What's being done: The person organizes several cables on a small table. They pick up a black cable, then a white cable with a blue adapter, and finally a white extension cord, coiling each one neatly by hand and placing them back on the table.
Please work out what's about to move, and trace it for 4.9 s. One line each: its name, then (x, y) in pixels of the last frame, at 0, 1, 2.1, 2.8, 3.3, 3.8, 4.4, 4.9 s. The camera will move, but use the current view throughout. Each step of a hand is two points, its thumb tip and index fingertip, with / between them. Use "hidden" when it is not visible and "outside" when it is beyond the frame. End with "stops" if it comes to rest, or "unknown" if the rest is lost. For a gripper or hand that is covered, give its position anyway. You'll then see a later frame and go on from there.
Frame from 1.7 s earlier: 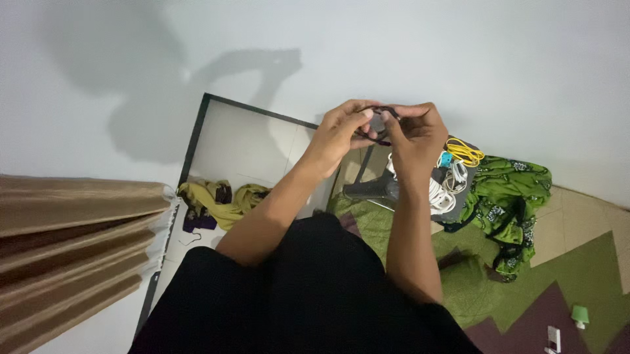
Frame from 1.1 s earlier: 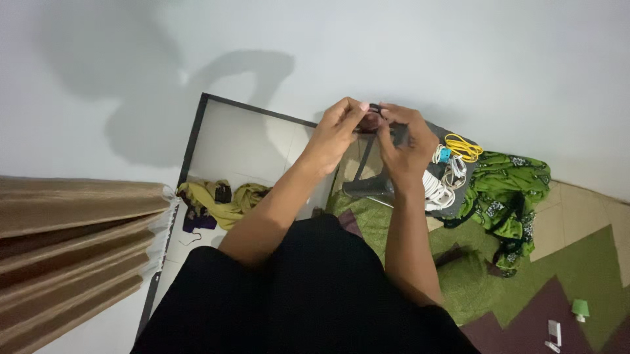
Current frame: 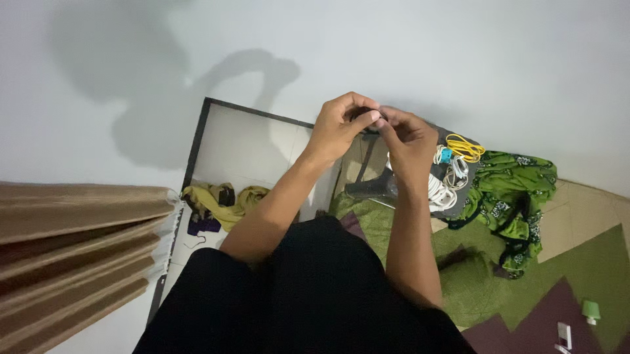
short black USB cable: (370, 120) (367, 130) (367, 121) (372, 107) (374, 111) (384, 105) (384, 101) (381, 106)
left hand: (375, 113)/(376, 110) (370, 126)/(375, 116) (368, 110)/(374, 107) (364, 101)/(366, 97) (367, 108)/(371, 109) (386, 125)/(383, 104) (385, 125)/(381, 80) (375, 109)/(374, 100)
right hand: (379, 120)/(382, 111) (383, 123)/(377, 115) (384, 109)/(377, 111) (384, 105)/(395, 90) (385, 103)/(400, 87) (396, 106)/(408, 97) (398, 107)/(413, 89) (395, 106)/(410, 88)

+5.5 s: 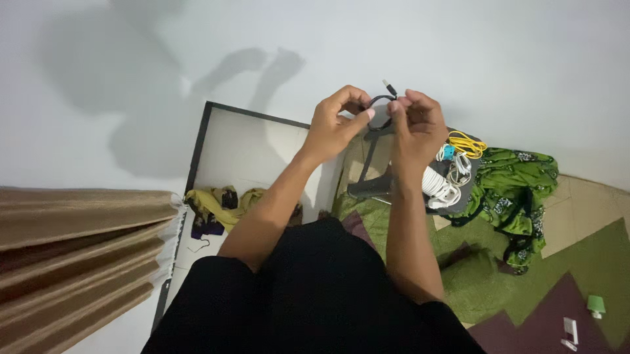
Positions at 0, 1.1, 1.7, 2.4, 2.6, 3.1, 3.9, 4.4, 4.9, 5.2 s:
short black USB cable: (381, 110) (385, 104) (390, 117) (406, 135) (411, 137) (417, 127) stops
blue adapter with white cable: (448, 151) (448, 151) (448, 151) (448, 151) (448, 151) (448, 151) (448, 151) (437, 141) (443, 127) (474, 112)
left hand: (371, 113)/(368, 105) (373, 122)/(370, 89) (378, 129)/(364, 113) (391, 158)/(388, 139) (393, 166)/(390, 142) (393, 170)/(392, 155) (391, 167)/(392, 154) (381, 177)/(380, 165) (379, 168)/(373, 164) (383, 153)/(375, 141)
right hand: (395, 104)/(406, 92) (390, 113)/(398, 101) (397, 125)/(397, 121) (406, 142)/(408, 141) (413, 139)/(414, 138) (415, 134)/(425, 130) (415, 151)/(421, 145) (425, 152)/(427, 138) (430, 139)/(444, 117) (454, 119)/(485, 96)

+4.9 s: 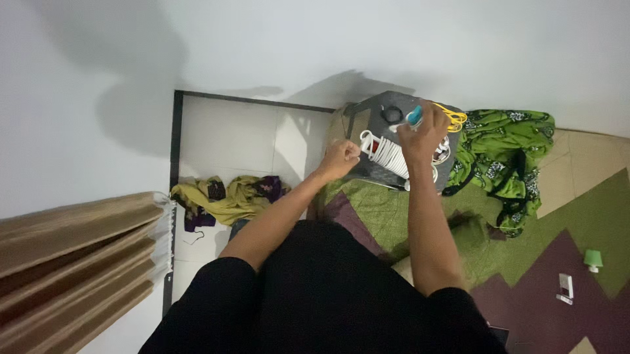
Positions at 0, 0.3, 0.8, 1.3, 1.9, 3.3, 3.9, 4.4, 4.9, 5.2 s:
blue adapter with white cable: (415, 116) (441, 104) (333, 127) (256, 137) (219, 111) (248, 118) (260, 128) (226, 104) (256, 130) (257, 124)
left hand: (359, 158)/(352, 154) (359, 143)/(352, 130) (326, 117)/(343, 106) (271, 125)/(276, 100) (242, 103)/(252, 84) (267, 112)/(263, 86) (277, 124)/(273, 101) (252, 96)/(245, 84) (282, 115)/(284, 96) (290, 129)/(290, 96)
right hand: (408, 125)/(421, 101) (428, 106)/(460, 78) (355, 134)/(360, 88) (338, 99)/(309, 93) (323, 134)/(321, 111) (326, 121)/(325, 118) (319, 142)/(310, 135) (356, 128)/(338, 127) (316, 118)/(307, 124) (324, 117)/(317, 119)

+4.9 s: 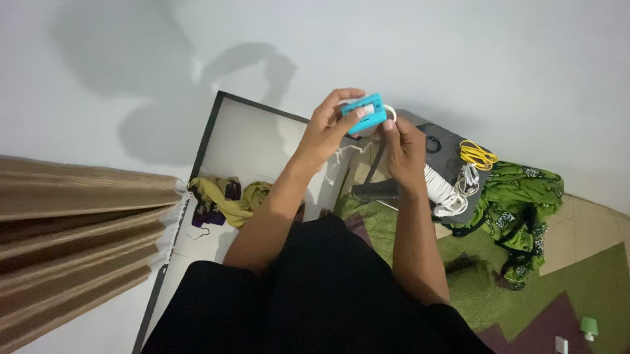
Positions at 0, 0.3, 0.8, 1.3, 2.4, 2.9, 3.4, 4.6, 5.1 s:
blue adapter with white cable: (363, 113) (363, 108) (346, 89) (371, 139) (356, 113) (382, 150) (385, 139) (363, 135) (374, 144)
left hand: (363, 111)/(363, 96) (368, 125)/(368, 97) (345, 102)/(344, 72) (371, 137)/(384, 131) (381, 125)/(358, 106) (380, 131)/(382, 133) (376, 124)/(386, 122) (362, 141)/(370, 122) (373, 143)/(381, 131)
right hand: (388, 120)/(374, 126) (394, 122)/(383, 124) (358, 143)/(357, 141) (382, 127)/(382, 123) (366, 165)/(368, 155) (397, 136)/(405, 129) (402, 125)/(397, 122) (393, 141)/(396, 127) (405, 131)/(413, 126)

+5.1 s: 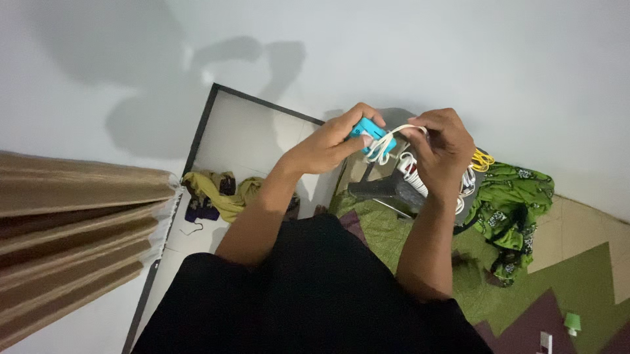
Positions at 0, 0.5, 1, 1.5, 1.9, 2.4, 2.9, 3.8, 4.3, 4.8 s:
blue adapter with white cable: (374, 139) (382, 151) (386, 147) (346, 92) (362, 119) (383, 137) (389, 150) (375, 105) (357, 110) (371, 150)
left hand: (373, 138)/(382, 126) (378, 150)/(384, 138) (391, 156)/(385, 134) (350, 95)/(338, 83) (364, 129)/(367, 109) (378, 138)/(390, 116) (381, 155)/(396, 131) (369, 117)/(364, 91) (355, 121)/(358, 93) (360, 156)/(375, 127)
right hand: (405, 127)/(413, 122) (398, 128)/(406, 121) (395, 131)/(395, 124) (360, 146)/(359, 143) (400, 134)/(397, 119) (396, 118)/(392, 113) (396, 121)/(396, 113) (376, 126)/(367, 134) (379, 135)/(382, 131) (384, 132)/(383, 122)

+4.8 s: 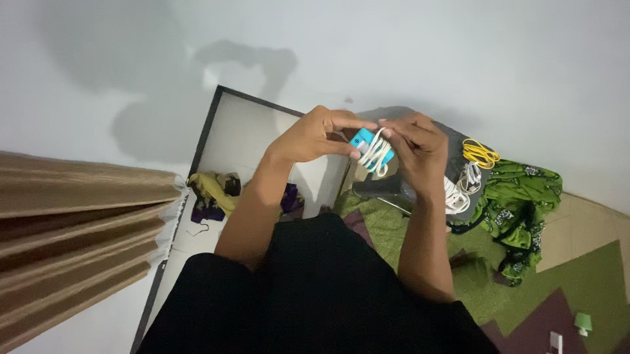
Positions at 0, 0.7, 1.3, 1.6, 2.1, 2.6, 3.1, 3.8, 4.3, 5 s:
blue adapter with white cable: (372, 149) (348, 82) (365, 141) (378, 152) (371, 98) (367, 123) (386, 144) (352, 97) (349, 90) (336, 83)
left hand: (360, 156)/(375, 127) (348, 98)/(336, 75) (358, 148)/(370, 119) (367, 159)/(379, 133) (364, 114)/(356, 87) (366, 134)/(375, 107) (369, 151)/(378, 127) (346, 107)/(344, 86) (342, 99)/(336, 67) (336, 95)/(326, 68)
right hand: (385, 131)/(384, 121) (345, 142)/(335, 140) (393, 127)/(389, 119) (397, 124)/(394, 118) (361, 137)/(350, 143) (393, 149)/(383, 134) (394, 120)/(388, 109) (370, 148)/(366, 134) (379, 158)/(372, 144) (386, 153)/(383, 144)

